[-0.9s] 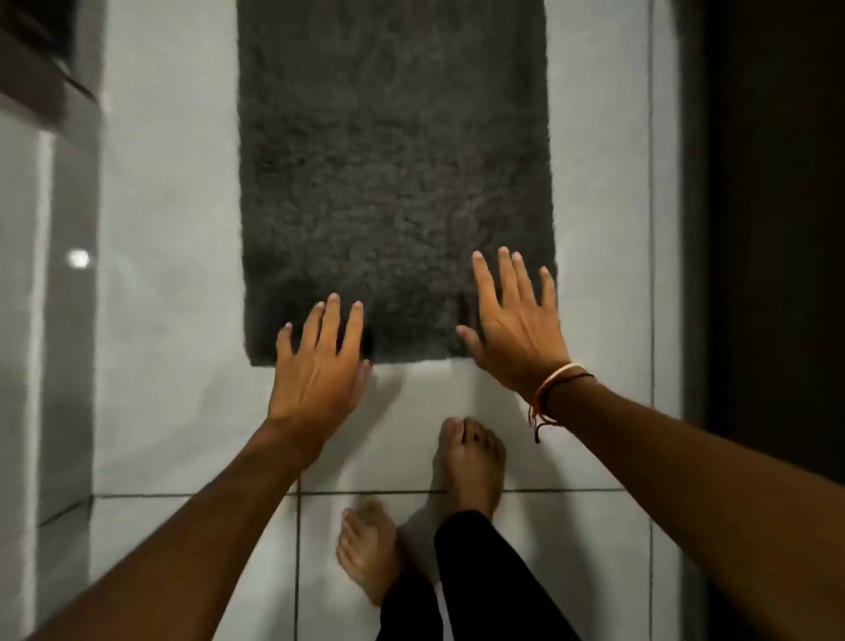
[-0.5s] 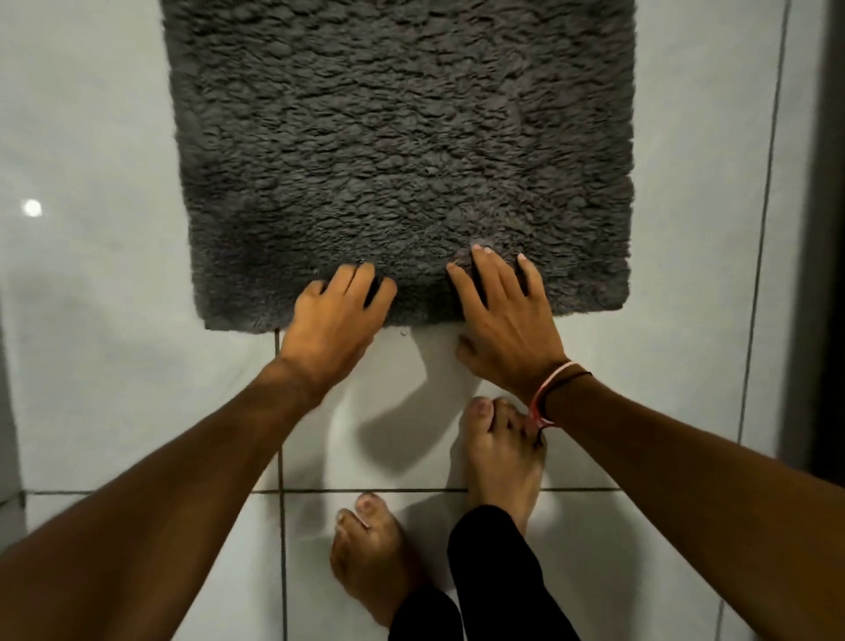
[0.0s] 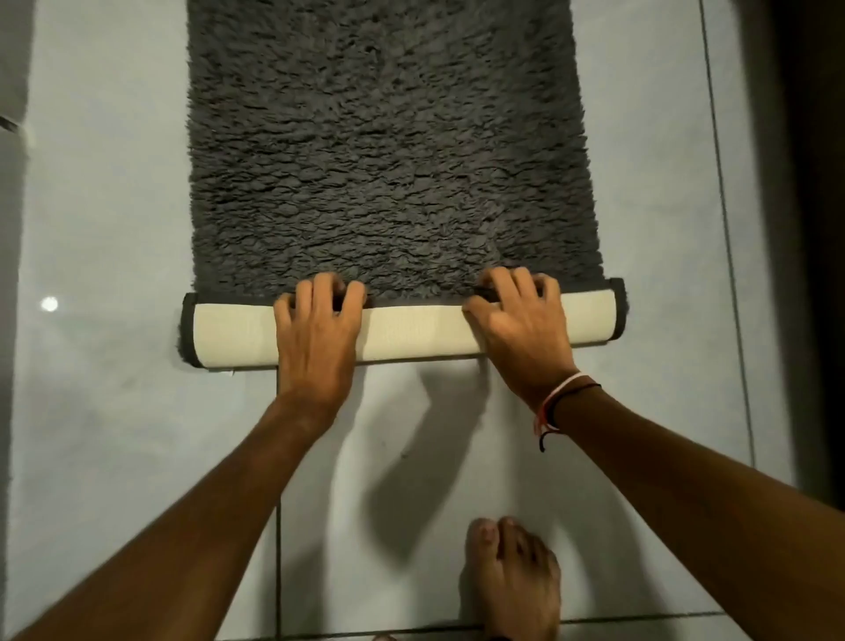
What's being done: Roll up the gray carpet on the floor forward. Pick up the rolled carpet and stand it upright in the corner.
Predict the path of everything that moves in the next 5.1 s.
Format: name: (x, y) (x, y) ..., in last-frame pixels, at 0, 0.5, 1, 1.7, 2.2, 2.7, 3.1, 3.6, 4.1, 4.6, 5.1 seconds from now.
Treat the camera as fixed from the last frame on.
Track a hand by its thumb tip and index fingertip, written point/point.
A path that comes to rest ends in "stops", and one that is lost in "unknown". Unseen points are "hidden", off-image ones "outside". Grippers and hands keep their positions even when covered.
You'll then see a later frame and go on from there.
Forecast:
gray shaggy carpet with cream backing: (396, 178) (401, 186) (382, 118) (379, 112) (386, 111) (386, 122) (385, 135) (383, 177) (377, 170) (377, 109) (371, 65)
left hand: (333, 338)/(345, 299) (366, 333)/(359, 297) (361, 288)/(345, 229) (354, 208)/(353, 159) (344, 222)/(359, 159) (311, 239)/(336, 120) (324, 200)/(342, 120) (324, 236)/(343, 129) (355, 201)/(340, 118) (369, 195)/(345, 72) (355, 153)/(344, 29)
right hand: (489, 310)/(482, 306) (450, 322)/(468, 301) (425, 282)/(445, 237) (398, 237)/(429, 174) (439, 223)/(427, 168) (476, 223)/(446, 121) (455, 201)/(441, 132) (463, 216)/(434, 124) (438, 200)/(457, 126) (421, 109)/(451, 76) (533, 50)/(509, 114)

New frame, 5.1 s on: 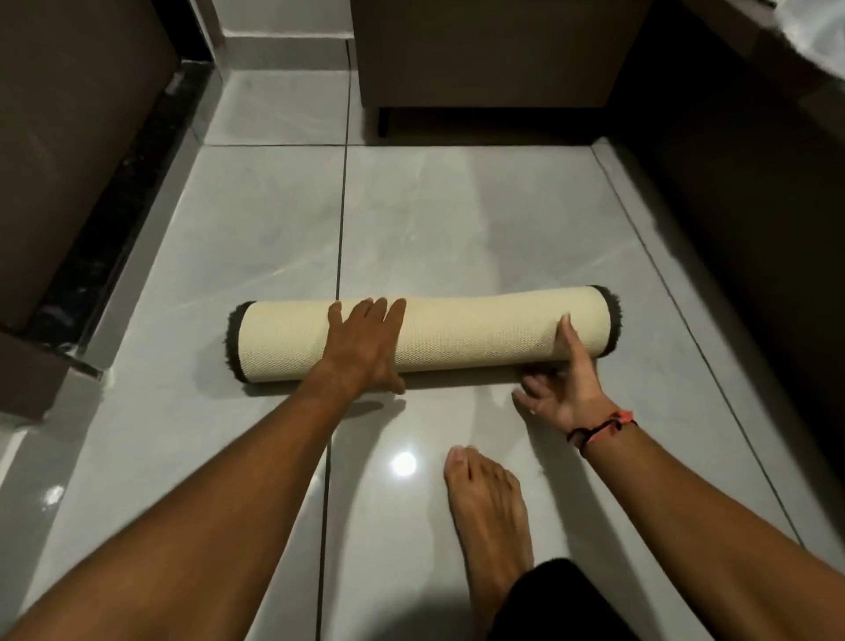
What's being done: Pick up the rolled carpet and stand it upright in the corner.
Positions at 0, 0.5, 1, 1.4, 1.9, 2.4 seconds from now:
gray shaggy carpet with cream backing: (425, 333) (392, 89) outside outside outside outside
left hand: (404, 390)/(397, 299) (370, 179)/(324, 150) outside outside outside outside
right hand: (551, 318)/(530, 350) outside/(467, 33) outside outside outside outside

